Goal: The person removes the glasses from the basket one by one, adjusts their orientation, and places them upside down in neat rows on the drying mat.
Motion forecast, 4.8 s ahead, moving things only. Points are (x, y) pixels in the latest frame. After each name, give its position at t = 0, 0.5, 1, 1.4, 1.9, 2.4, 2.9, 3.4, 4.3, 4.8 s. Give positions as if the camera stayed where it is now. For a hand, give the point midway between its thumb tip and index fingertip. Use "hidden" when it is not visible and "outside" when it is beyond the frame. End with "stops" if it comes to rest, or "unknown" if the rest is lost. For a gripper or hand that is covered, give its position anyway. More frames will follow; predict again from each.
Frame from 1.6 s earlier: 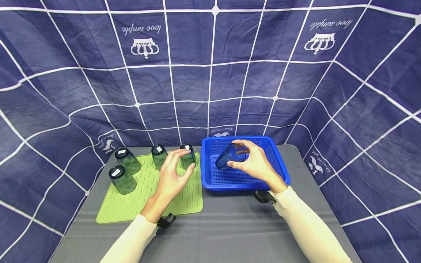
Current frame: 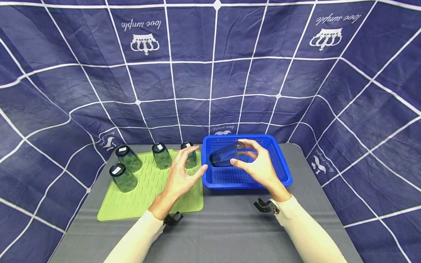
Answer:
dark blue translucent drinking glass: (227, 155) (222, 157) (216, 159) (214, 161) (212, 163) (212, 165) (212, 166) (211, 166) (204, 166) (197, 167)
left hand: (199, 158) (203, 157) (205, 159) (207, 162) (209, 165) (209, 167) (208, 168) (208, 168) (199, 168) (192, 168)
right hand: (233, 152) (230, 154) (227, 155) (225, 158) (224, 161) (224, 162) (223, 162) (223, 163) (226, 163) (229, 164)

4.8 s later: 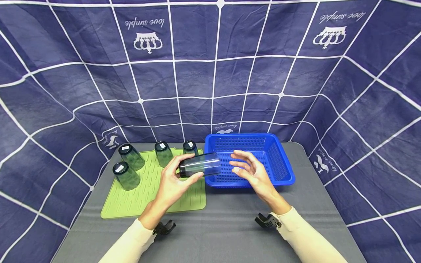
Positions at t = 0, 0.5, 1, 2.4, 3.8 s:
dark blue translucent drinking glass: (200, 165) (192, 166) (186, 167) (168, 168) (161, 172)
left hand: (195, 166) (187, 167) (180, 168) (160, 167) (155, 167)
right hand: (232, 163) (234, 163) (237, 164) (247, 164) (255, 169)

